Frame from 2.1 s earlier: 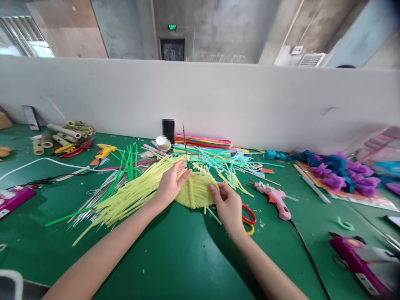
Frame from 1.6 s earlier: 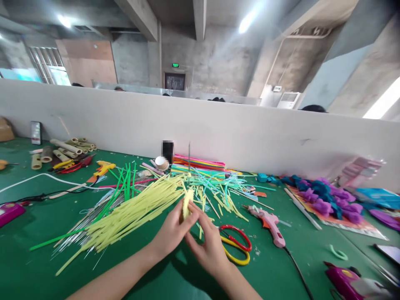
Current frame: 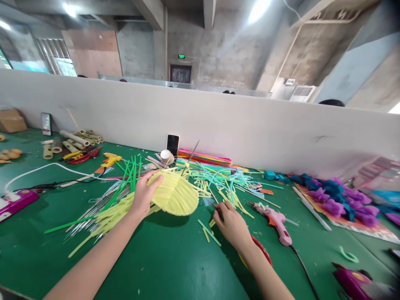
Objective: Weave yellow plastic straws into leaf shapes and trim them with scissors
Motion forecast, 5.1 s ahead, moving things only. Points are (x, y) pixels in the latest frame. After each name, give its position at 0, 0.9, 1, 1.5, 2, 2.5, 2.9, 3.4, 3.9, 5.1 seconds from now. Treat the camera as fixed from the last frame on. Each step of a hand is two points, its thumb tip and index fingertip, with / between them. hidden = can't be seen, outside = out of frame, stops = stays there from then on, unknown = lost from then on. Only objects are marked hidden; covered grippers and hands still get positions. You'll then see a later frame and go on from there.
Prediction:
yellow woven leaf with wire stem: (174, 193) (179, 242) (179, 242) (179, 241) (175, 242) (177, 242) (179, 244) (179, 249) (180, 257) (187, 247)
scissors with red and yellow handles: (251, 244) (243, 242) stops
left hand: (165, 176)/(163, 171) (186, 203)/(190, 198) (186, 202)/(191, 198) (185, 202)/(189, 197) (184, 204)/(188, 200) (185, 207)/(190, 203) (186, 208)/(190, 204) (190, 212)/(190, 208) (193, 216)/(191, 213) (190, 205)/(187, 208)
right hand: (217, 210)/(215, 209) (213, 211)/(212, 216) (213, 210)/(212, 216) (215, 208)/(216, 208) (253, 195)/(254, 186) (191, 231)/(188, 214) (199, 220)/(195, 208) (200, 219)/(193, 211) (193, 227)/(185, 221) (196, 219)/(196, 217)

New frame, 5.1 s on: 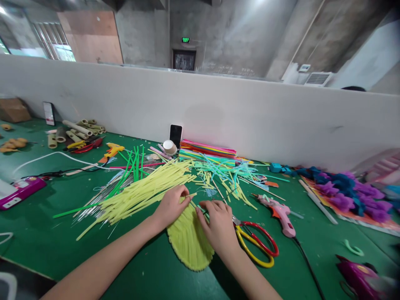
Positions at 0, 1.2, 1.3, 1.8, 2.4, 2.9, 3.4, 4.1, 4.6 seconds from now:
left hand: (193, 195)/(190, 199) (192, 196)/(191, 201) (192, 196)/(191, 201) (197, 201)/(193, 203) (191, 196)/(188, 198) (192, 197)/(188, 197) (192, 196)/(188, 196) (193, 204)/(190, 204) (190, 199)/(187, 199)
right hand: (199, 209)/(199, 208) (201, 207)/(202, 215) (200, 207)/(202, 215) (200, 208)/(198, 209) (220, 194)/(222, 197) (215, 196)/(219, 200) (215, 196)/(218, 201) (213, 196)/(213, 199) (218, 203)/(214, 200)

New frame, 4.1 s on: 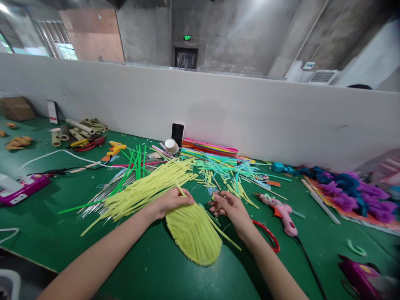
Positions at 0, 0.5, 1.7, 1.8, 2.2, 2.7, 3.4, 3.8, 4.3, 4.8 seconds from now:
yellow woven leaf with wire stem: (193, 232) (187, 228) (181, 264) (181, 264) (181, 265) (175, 234) (179, 220) (174, 224) stops
pink hot glue gun: (281, 210) (281, 210) (281, 210) (281, 210) (281, 210) (281, 210) (283, 210) (282, 193) (229, 195) (227, 196)
left hand: (195, 202)/(192, 202) (192, 197)/(189, 197) (205, 236)/(201, 234) (205, 234)/(202, 233) (203, 230)/(200, 229) (191, 196)/(190, 199) (185, 188)/(187, 190) (186, 191)/(187, 194) stops
right hand: (215, 194)/(215, 197) (221, 201)/(216, 198) (199, 221)/(201, 220) (200, 218)/(201, 218) (202, 214)/(204, 215) (227, 206)/(223, 198) (274, 206)/(301, 218) (274, 198)/(289, 203) (226, 203)/(230, 203) (226, 206)/(228, 204)

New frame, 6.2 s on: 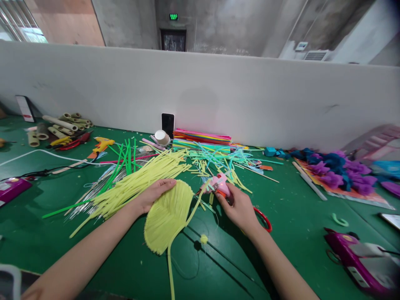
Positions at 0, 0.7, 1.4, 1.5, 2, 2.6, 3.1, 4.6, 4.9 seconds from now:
yellow woven leaf with wire stem: (168, 217) (167, 217) (168, 217) (168, 217) (167, 217) (167, 217) (167, 222) (173, 229) (172, 231)
pink hot glue gun: (219, 184) (220, 183) (219, 184) (219, 184) (219, 184) (219, 184) (266, 183) (274, 191) (274, 191)
left hand: (177, 183)/(179, 186) (177, 183)/(180, 185) (177, 183)/(180, 185) (177, 183)/(179, 185) (177, 183)/(180, 185) (177, 184)/(179, 185) (179, 186)/(180, 187) (188, 196)/(187, 195) (188, 198)/(186, 196)
right hand: (218, 194)/(220, 193) (220, 193)/(221, 191) (219, 194)/(221, 192) (219, 194)/(221, 193) (218, 194)/(220, 193) (218, 194)/(221, 192) (261, 187)/(275, 190) (197, 215)/(198, 216) (198, 218)/(198, 217)

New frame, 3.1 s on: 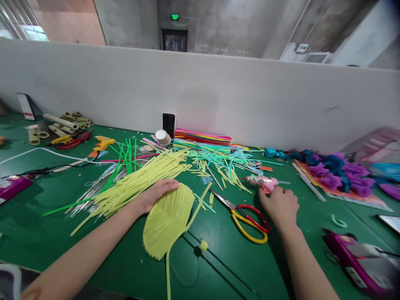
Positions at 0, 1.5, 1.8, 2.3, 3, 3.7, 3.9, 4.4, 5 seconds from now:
yellow woven leaf with wire stem: (168, 221) (173, 228) stops
pink hot glue gun: (266, 183) (273, 192) stops
left hand: (180, 186)/(180, 187) (188, 195)/(188, 194) (189, 198)/(186, 195) (192, 204)/(188, 194) (195, 231)/(196, 189) (195, 232)/(196, 196) stops
right hand: (260, 188)/(275, 191) (198, 215)/(198, 216) (198, 217)/(198, 216) (196, 224)/(198, 219) (195, 220)/(201, 213) (197, 214)/(200, 210) (197, 208)/(200, 210) (201, 196)/(197, 209) (198, 200)/(196, 211)

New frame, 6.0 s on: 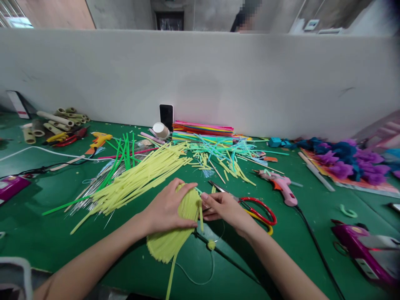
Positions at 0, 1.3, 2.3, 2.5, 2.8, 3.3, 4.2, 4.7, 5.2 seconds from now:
yellow woven leaf with wire stem: (173, 227) (166, 242) (164, 255) (163, 257) stops
left hand: (197, 227)/(199, 185) (192, 206)/(188, 198) (191, 220)/(186, 206) (192, 218)/(187, 204) (192, 218)/(186, 205) (187, 230)/(188, 210) (189, 230)/(189, 211) stops
right hand: (200, 193)/(199, 205) (194, 206)/(195, 212) (191, 236)/(191, 223) (189, 240)/(190, 218) (186, 238)/(188, 217) (191, 245)/(189, 221) (195, 245)/(191, 220) (197, 238)/(193, 215) (195, 241)/(192, 217)

